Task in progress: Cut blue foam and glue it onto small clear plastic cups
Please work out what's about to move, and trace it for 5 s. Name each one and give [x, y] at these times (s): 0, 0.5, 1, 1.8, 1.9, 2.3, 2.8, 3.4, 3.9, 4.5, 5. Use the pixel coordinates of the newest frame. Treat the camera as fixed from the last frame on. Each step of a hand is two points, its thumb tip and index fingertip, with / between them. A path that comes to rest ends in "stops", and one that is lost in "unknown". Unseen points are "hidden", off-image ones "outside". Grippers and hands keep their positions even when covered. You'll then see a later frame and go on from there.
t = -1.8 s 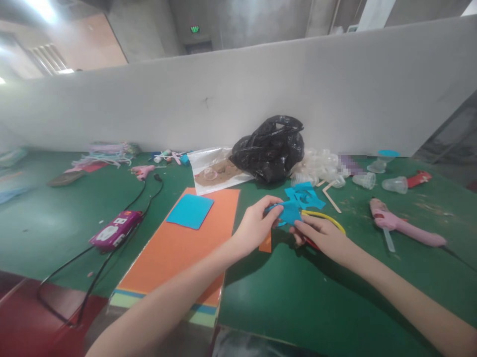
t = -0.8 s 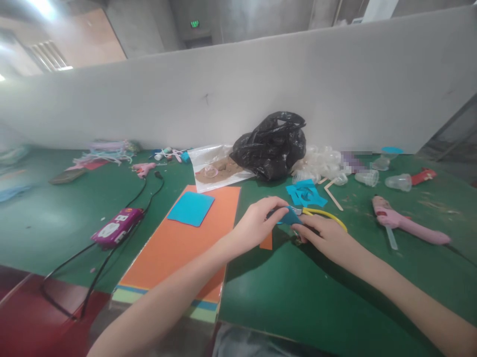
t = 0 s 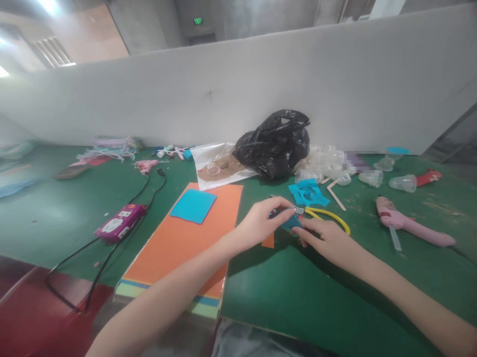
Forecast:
blue foam piece: [291, 220] [288, 219] [287, 219] [287, 214] [287, 215] [295, 230] [299, 240] [303, 231] [306, 227] [307, 223] [294, 208]
left hand: [294, 210]/[295, 214] [289, 205]/[290, 210] [289, 207]/[291, 210] [287, 202]/[284, 208] [288, 201]/[284, 208] [296, 213]/[292, 221] [299, 220]/[294, 229] [298, 219]/[295, 227] [297, 215]/[287, 229] [293, 214]/[293, 225] [285, 199]/[283, 207]
right hand: [292, 227]/[304, 244] [291, 223]/[295, 241] [291, 222]/[295, 243] [291, 223]/[289, 238] [291, 223]/[291, 239] [294, 222]/[294, 237] [297, 221]/[302, 233] [301, 215]/[309, 229] [305, 211]/[308, 224] [307, 208]/[309, 219] [296, 220]/[308, 238]

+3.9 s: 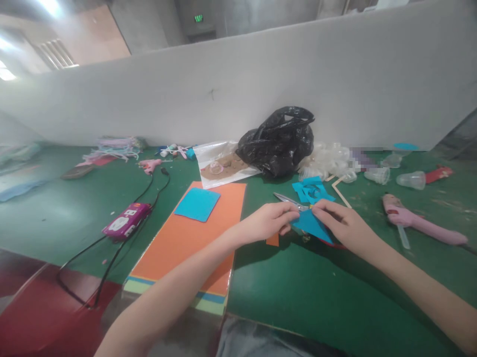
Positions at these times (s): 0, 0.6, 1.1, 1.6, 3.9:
blue foam piece: [311, 225] [312, 220] [299, 206] [299, 206] [278, 182]
left hand: [302, 212]/[291, 226] [298, 212]/[298, 223] [289, 197]/[288, 205] [300, 203]/[295, 211] [278, 185]/[273, 189]
right hand: [310, 209]/[313, 222] [312, 206]/[313, 217] [301, 218]/[313, 236] [298, 221]/[300, 235] unknown

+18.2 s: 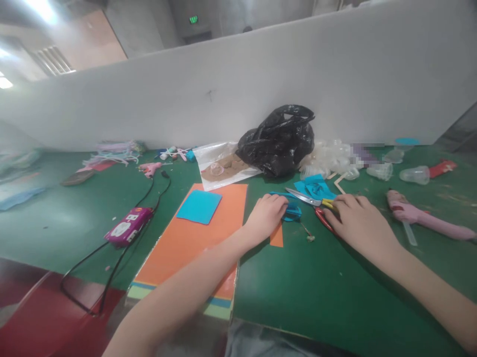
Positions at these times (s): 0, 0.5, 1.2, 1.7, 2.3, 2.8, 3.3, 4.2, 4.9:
blue foam piece: [286, 206] [297, 214] [299, 219] [308, 213] [309, 221] [306, 222] [303, 222] [298, 226] [300, 226]
left hand: [286, 207]/[287, 209] [292, 210]/[294, 209] [304, 212]/[296, 206] [302, 215]/[299, 204] [296, 225]/[304, 207] [297, 217]/[300, 203] [295, 213]/[301, 209] [285, 227]/[297, 222] [298, 233]/[303, 229]

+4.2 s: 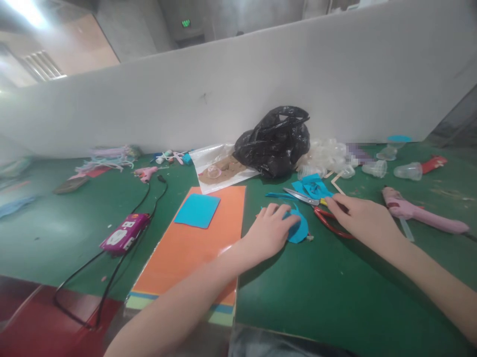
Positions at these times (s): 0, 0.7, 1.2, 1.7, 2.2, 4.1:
small clear plastic cup: hidden [302, 165] [301, 164] [326, 170] [302, 195] [295, 206]
large pink hot glue gun: [414, 212] [414, 212] [414, 212] [414, 212] [414, 212] [413, 190]
left hand: [285, 228]/[297, 222] [298, 233]/[302, 229] [300, 236]/[303, 232] [296, 220]/[296, 207] [303, 223]/[296, 200] [297, 217]/[297, 198]
right hand: [325, 201]/[338, 214] [305, 173]/[302, 171] [302, 165]/[304, 164] [320, 167]/[318, 167] [312, 207]/[307, 207] [398, 193]/[400, 191]

